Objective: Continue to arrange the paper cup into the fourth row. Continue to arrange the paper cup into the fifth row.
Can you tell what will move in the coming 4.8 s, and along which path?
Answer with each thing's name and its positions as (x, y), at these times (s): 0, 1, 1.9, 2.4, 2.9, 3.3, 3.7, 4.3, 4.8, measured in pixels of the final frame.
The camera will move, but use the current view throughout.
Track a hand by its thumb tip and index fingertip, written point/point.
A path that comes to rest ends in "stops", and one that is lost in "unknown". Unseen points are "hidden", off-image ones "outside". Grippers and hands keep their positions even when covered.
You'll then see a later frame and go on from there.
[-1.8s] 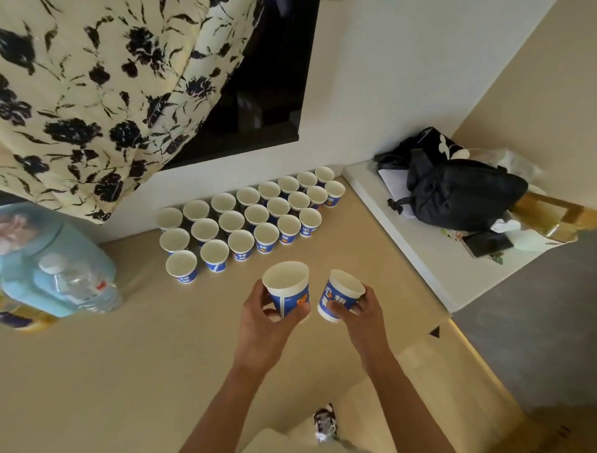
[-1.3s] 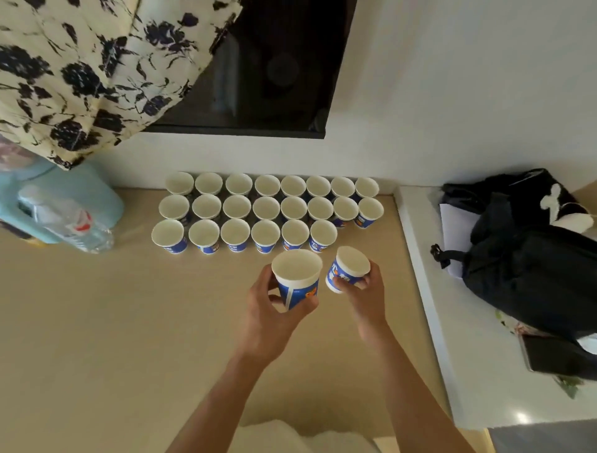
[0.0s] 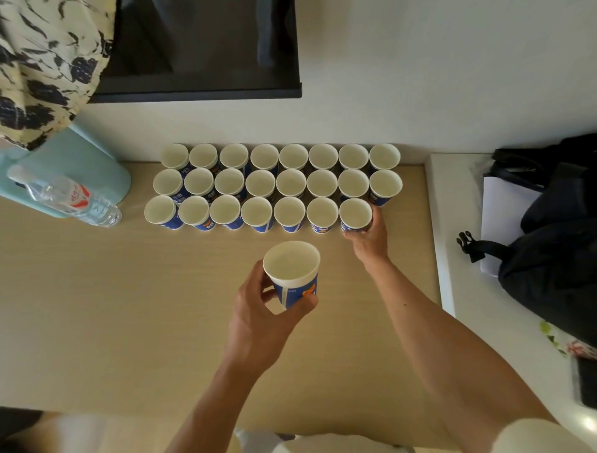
blue and white paper cup: (293, 273) (354, 249) (389, 217) stops
left hand: (313, 300)/(295, 260) (357, 277)/(332, 235) (336, 282)/(321, 260) (314, 286)/(302, 268) (176, 336)/(162, 318) outside outside outside outside
right hand: (343, 232)/(359, 207) (357, 256)/(357, 219) (377, 231)/(399, 205) (387, 254)/(413, 236) (222, 289)/(241, 254) outside outside outside outside

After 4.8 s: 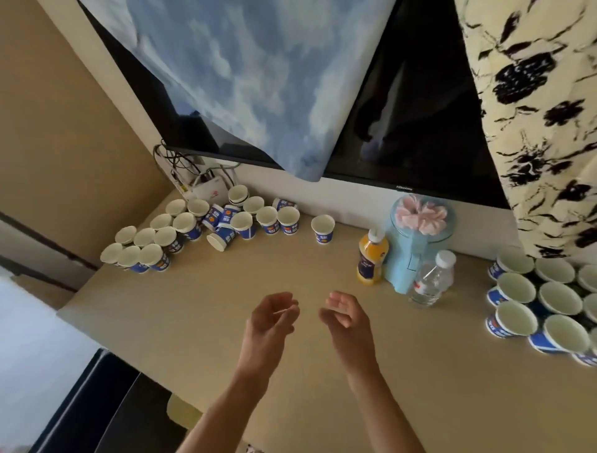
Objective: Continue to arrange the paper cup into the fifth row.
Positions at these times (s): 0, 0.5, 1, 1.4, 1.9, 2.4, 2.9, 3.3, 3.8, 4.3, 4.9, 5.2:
blue and white paper cup: (323, 229) (323, 229) (317, 231) (251, 234) (223, 243) (198, 254) (213, 262) (261, 297) outside outside outside (596, 426)
blue and white paper cup: (288, 219) (288, 219) (288, 219) (288, 219) (288, 219) (289, 220) (295, 248) (342, 334) outside outside outside outside
left hand: (296, 310)/(295, 298) (237, 276)/(243, 273) (226, 258)/(232, 255) (255, 262)/(243, 235) (230, 248)/(220, 234) (204, 260)/(195, 245) (220, 268)/(212, 251) (268, 314)/(260, 287) outside outside outside/(589, 415) outside/(588, 414)
right hand: (319, 310)/(327, 294) (297, 256)/(308, 247) (301, 253)/(313, 240) (253, 245)/(254, 237) (257, 222)/(265, 209) (280, 231)/(293, 206) (286, 251)/(312, 233) (327, 329)/(365, 322) outside outside outside (574, 429)/outside

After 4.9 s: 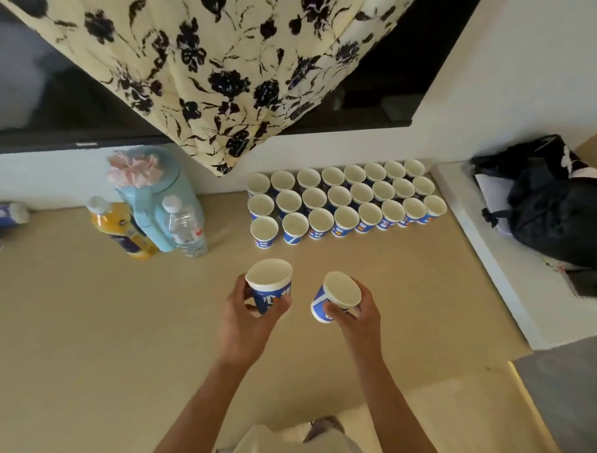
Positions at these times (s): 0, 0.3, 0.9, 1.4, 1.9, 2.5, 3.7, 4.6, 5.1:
blue and white paper cup: (270, 285) (264, 282) (249, 298) (253, 299) (284, 285) (318, 260) (301, 252) stops
blue and white paper cup: (336, 297) (299, 271) (273, 257) stops
left hand: (288, 299)/(270, 277) (287, 292)/(266, 276) (272, 305)/(244, 291) (277, 307)/(249, 291) (302, 294)/(271, 283) (310, 299)/(287, 280) (300, 293)/(292, 291) outside/(129, 434) outside
right hand: (324, 309)/(340, 282) (291, 288)/(300, 262) (270, 273)/(274, 247) (266, 272)/(273, 248) (301, 285)/(286, 273) (312, 272)/(317, 250) (307, 276)/(318, 252) (178, 405)/(181, 348) outside

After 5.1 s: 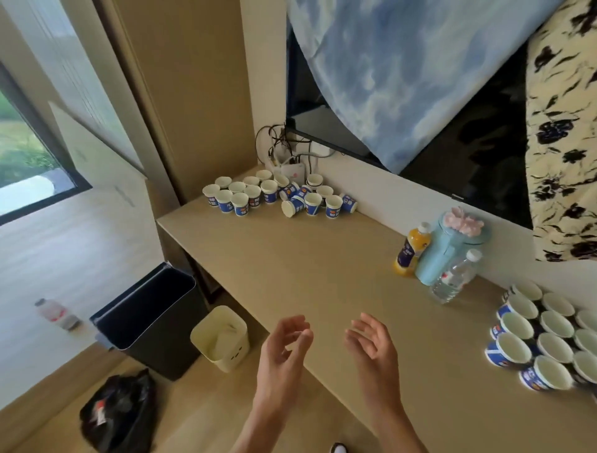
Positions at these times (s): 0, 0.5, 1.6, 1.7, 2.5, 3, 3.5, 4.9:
blue and white paper cup: (240, 204) (240, 204) (240, 204) (240, 204) (258, 206) (260, 211) (264, 213) (380, 312)
blue and white paper cup: (225, 201) (225, 201) (225, 201) (225, 201) (225, 201) (225, 201) (232, 207) (347, 277)
left hand: (310, 332)/(310, 322) (267, 250)/(265, 246) (246, 214)/(242, 209) (246, 217)/(243, 211) (233, 189)/(241, 187) (226, 207)/(220, 195) (233, 213)/(225, 204) (352, 286)/(356, 263)
right hand: (344, 334)/(356, 315) (296, 254)/(306, 245) (261, 211)/(268, 205) (260, 212)/(268, 205) (237, 203)/(258, 193) (240, 202)/(260, 199) (246, 207)/(266, 204) (360, 308)/(393, 311)

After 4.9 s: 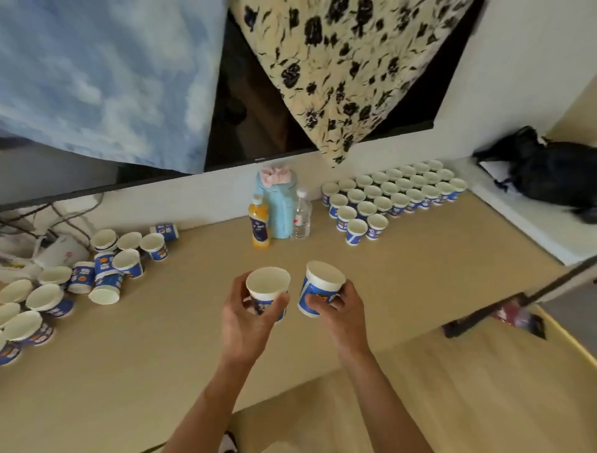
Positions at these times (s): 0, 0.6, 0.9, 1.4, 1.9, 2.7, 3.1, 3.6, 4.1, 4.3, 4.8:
blue and white paper cup: (320, 289) (445, 290) (447, 252) (424, 229) (406, 217) (392, 220) stops
blue and white paper cup: (268, 292) (390, 274) (401, 241) (411, 215) (420, 212) (424, 211) (425, 211) (436, 202) (425, 207) (416, 212) (410, 215)
left hand: (287, 295)/(265, 275) (404, 288)/(384, 262) (413, 253)/(398, 233) (426, 222)/(404, 209) (433, 216)/(412, 206) (436, 215)/(413, 207) (438, 215)/(413, 207) (449, 207)/(426, 197) (446, 210)/(427, 205) (440, 211)/(426, 207) (434, 215)/(422, 213)
right hand: (308, 302)/(320, 278) (434, 301)/(445, 284) (440, 262)/(446, 250) (423, 237)/(425, 229) (406, 228)/(405, 216) (391, 232)/(389, 216) (398, 233)/(396, 216) (445, 215)/(425, 199) (425, 219)/(420, 205) (417, 222)/(413, 210) (410, 227)/(409, 212)

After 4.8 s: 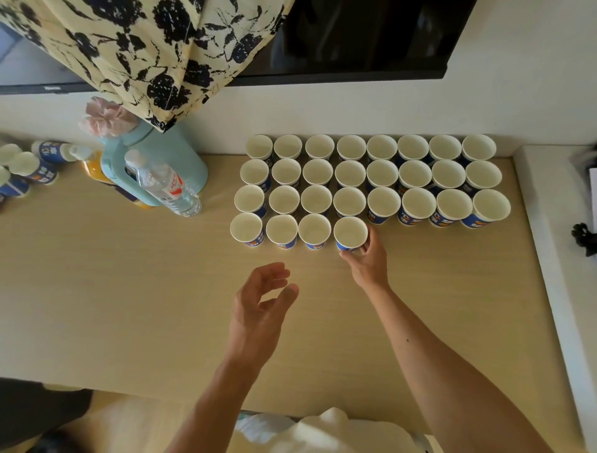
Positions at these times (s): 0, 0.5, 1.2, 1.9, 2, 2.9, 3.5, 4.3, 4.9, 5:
left hand: (294, 287)/(287, 270) (265, 293)/(259, 274) outside outside outside outside outside outside outside outside
right hand: (340, 254)/(356, 228) (340, 277)/(365, 257) outside/(7, 337) outside outside outside outside outside outside/(1, 185) outside

